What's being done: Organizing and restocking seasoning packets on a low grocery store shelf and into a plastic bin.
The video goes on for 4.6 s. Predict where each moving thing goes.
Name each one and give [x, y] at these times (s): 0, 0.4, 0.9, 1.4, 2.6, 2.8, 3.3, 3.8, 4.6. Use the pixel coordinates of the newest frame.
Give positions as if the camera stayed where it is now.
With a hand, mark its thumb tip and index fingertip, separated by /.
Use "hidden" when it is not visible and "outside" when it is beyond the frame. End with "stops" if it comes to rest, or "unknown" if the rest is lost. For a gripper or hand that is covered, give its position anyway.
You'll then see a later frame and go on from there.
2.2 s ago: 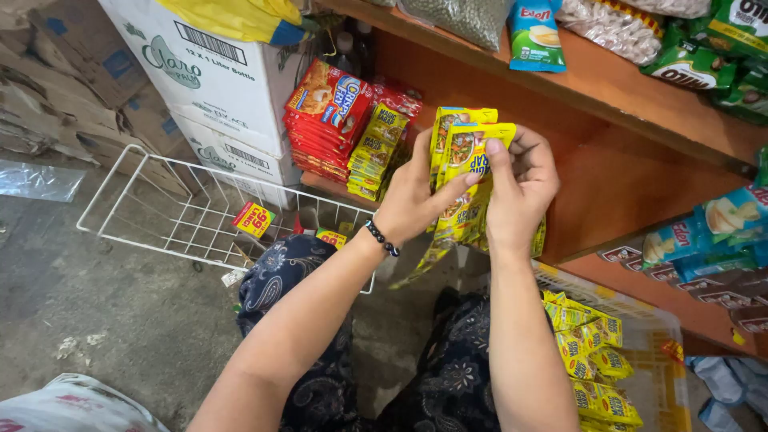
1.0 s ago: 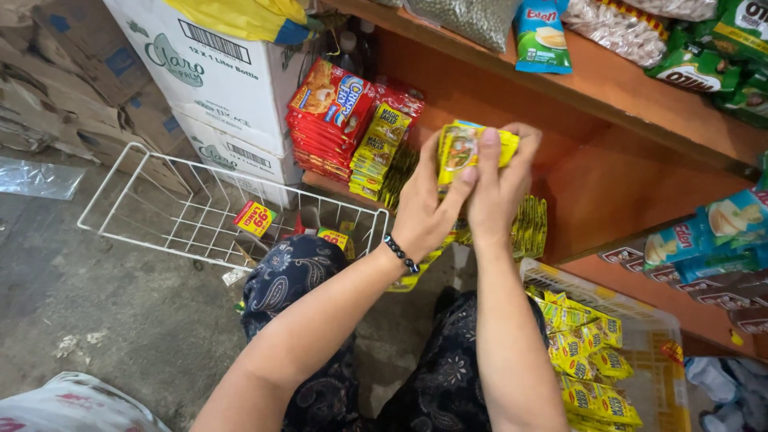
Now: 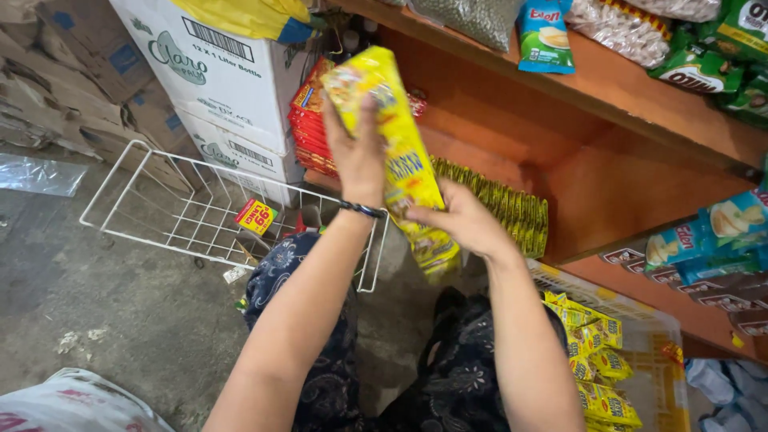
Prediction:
yellow Magic Sarap sachet strip: [398, 156] [372, 167] [405, 170] [443, 162] [464, 171] [463, 169] [472, 163] [477, 158] [495, 150]
left hand: [367, 100]/[339, 85] [285, 81]/[271, 72] [357, 96]/[312, 74] [426, 128]/[400, 92] [430, 142]/[440, 122] [437, 146]/[439, 123] [456, 152]/[434, 107] [451, 172]/[458, 153] [463, 181]/[457, 177]
right hand: [409, 213]/[405, 192] [454, 263]/[439, 246] [489, 246]/[480, 220] [481, 203]/[481, 175] [483, 147]/[500, 128] [483, 146]/[503, 123] [505, 141]/[481, 131] [506, 142]/[498, 126] [525, 141]/[523, 126]

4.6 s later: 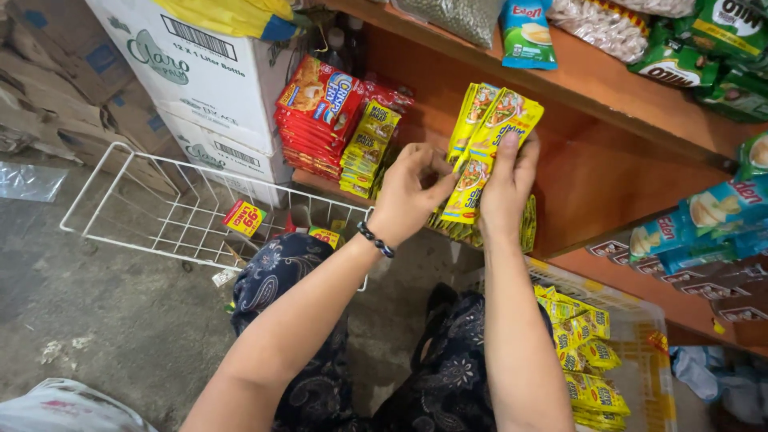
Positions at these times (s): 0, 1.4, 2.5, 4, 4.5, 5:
yellow Magic Sarap sachet strip: [485, 146] [447, 141] [436, 152] [437, 185] [586, 219] [594, 220]
left hand: [454, 178]/[447, 174] [425, 137]/[431, 135] [426, 126]/[427, 121] [439, 142]/[425, 134] [548, 172]/[544, 180] [532, 267]/[554, 255]
right hand: [515, 136]/[512, 122] [456, 152]/[482, 125] [438, 191]/[466, 136] [448, 227]/[454, 161] [581, 253]/[592, 220] [584, 249]/[601, 222]

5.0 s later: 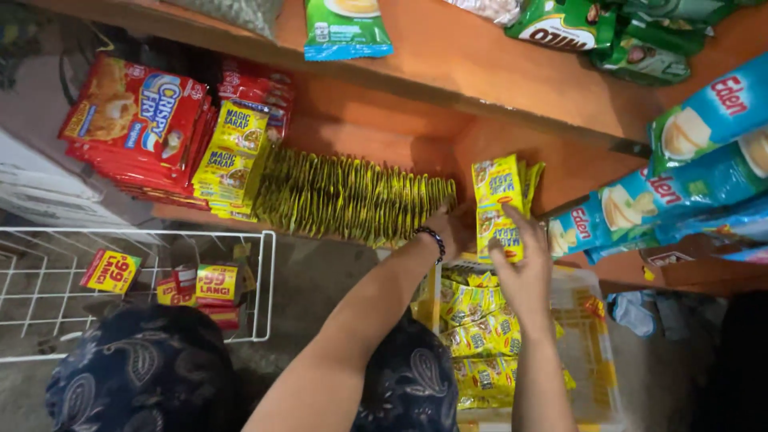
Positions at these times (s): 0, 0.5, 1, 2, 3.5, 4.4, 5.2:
yellow Magic Sarap sachet strip: [502, 204] [477, 186] [476, 173] [466, 196] [466, 196] [466, 196] hidden
yellow Magic Sarap sachet strip: hidden hidden hidden hidden [502, 282] [516, 289] [513, 259]
left hand: [463, 250]/[485, 232] [456, 244]/[454, 213] [453, 242]/[452, 215] [448, 240]/[452, 193] [444, 256]/[440, 240] [495, 298]/[481, 281] [552, 207]/[553, 211]
right hand: [495, 241]/[507, 207] [470, 227]/[478, 195] [457, 214]/[475, 183] [464, 231]/[463, 225] [483, 278]/[483, 275] [501, 297]/[510, 298] [531, 253]/[603, 241]

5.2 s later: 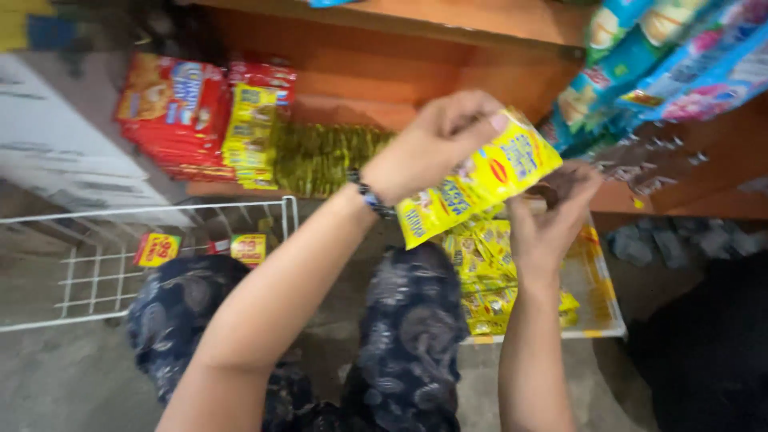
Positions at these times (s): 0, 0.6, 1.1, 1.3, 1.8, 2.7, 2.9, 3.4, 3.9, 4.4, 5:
yellow Magic Sarap sachet strip: [482, 175] [329, 133] [305, 114] [261, 120] [301, 133] [186, 146] [179, 149] [158, 147] [213, 150] [244, 138] [248, 152]
left hand: [504, 122]/[509, 131] [318, 133]/[299, 67] [270, 109]/[266, 63] [234, 87]/[251, 63] [261, 94]/[281, 75] [16, 67]/[18, 56] outside outside [77, 62]/[57, 33] [185, 69]/[188, 55] [131, 63]/[115, 36]
right hand: [503, 183]/[559, 163] [360, 89]/[350, 57] [343, 106]/[325, 54] [273, 158]/[268, 81] [315, 116]/[311, 128] [342, 243]/[326, 230] [362, 242]/[354, 238] [363, 232]/[364, 225] [351, 236]/[343, 201] [316, 233]/[301, 212] [354, 198]/[353, 180]

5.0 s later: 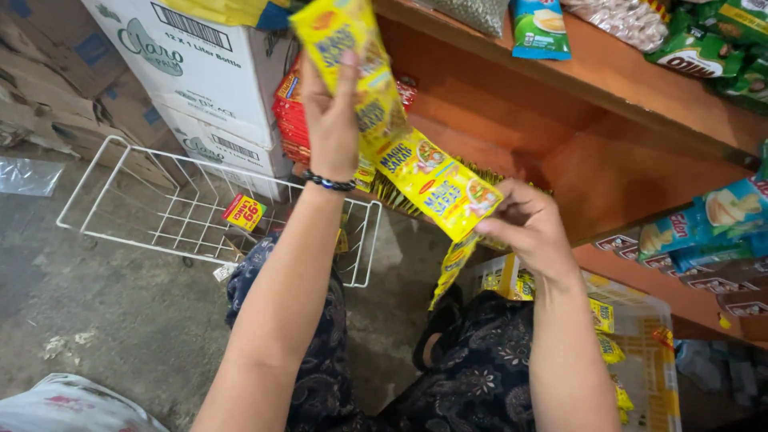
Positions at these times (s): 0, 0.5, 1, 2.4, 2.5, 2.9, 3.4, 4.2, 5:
yellow Magic Sarap sachet strip: [406, 158] [473, 156] [486, 165] [408, 129] [393, 134] [378, 143] [414, 162] [489, 149] [456, 145]
left hand: [346, 57]/[335, 29] [451, 114]/[465, 97] [500, 165]/[487, 132] [388, 80]/[363, 54] [358, 67]/[330, 41] [287, 48]/[259, 32] [366, 71]/[320, 39] [467, 130]/[455, 96] [445, 122]/[440, 123]
right hand: [479, 226]/[483, 209] [510, 179]/[514, 154] [516, 145]/[531, 134] [424, 215]/[417, 193] [424, 226]/[414, 204] [469, 255]/[455, 235] [515, 244]/[510, 216] [533, 168]/[545, 145] [491, 140]/[483, 133]

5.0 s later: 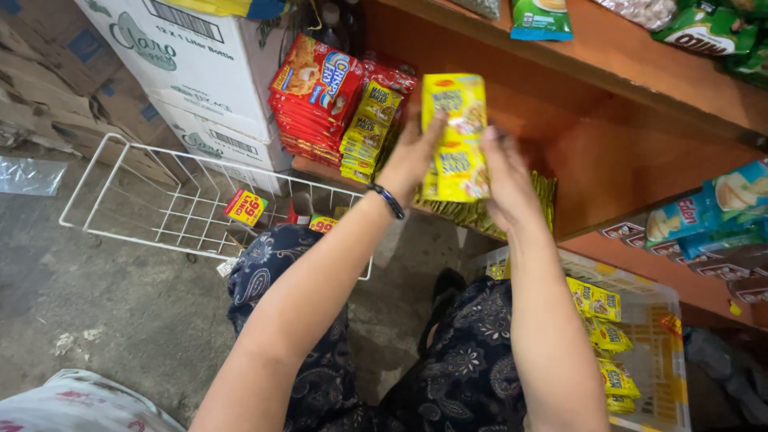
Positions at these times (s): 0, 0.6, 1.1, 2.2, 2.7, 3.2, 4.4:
yellow Magic Sarap sachet strip: [455, 138] [452, 193] [447, 144] [408, 167] [407, 154] [407, 156] [408, 143]
left hand: [443, 114]/[439, 115] [436, 173]/[435, 191] [442, 139]/[426, 137] [425, 102]/[414, 124] [416, 88]/[416, 106] [411, 140]/[413, 126] [415, 169]/[419, 164]
right hand: [491, 133]/[483, 125] [454, 189]/[455, 185] [459, 131]/[451, 137] [420, 137]/[413, 143] [412, 151]/[415, 147] [415, 152]/[415, 144] [429, 158]/[420, 150]

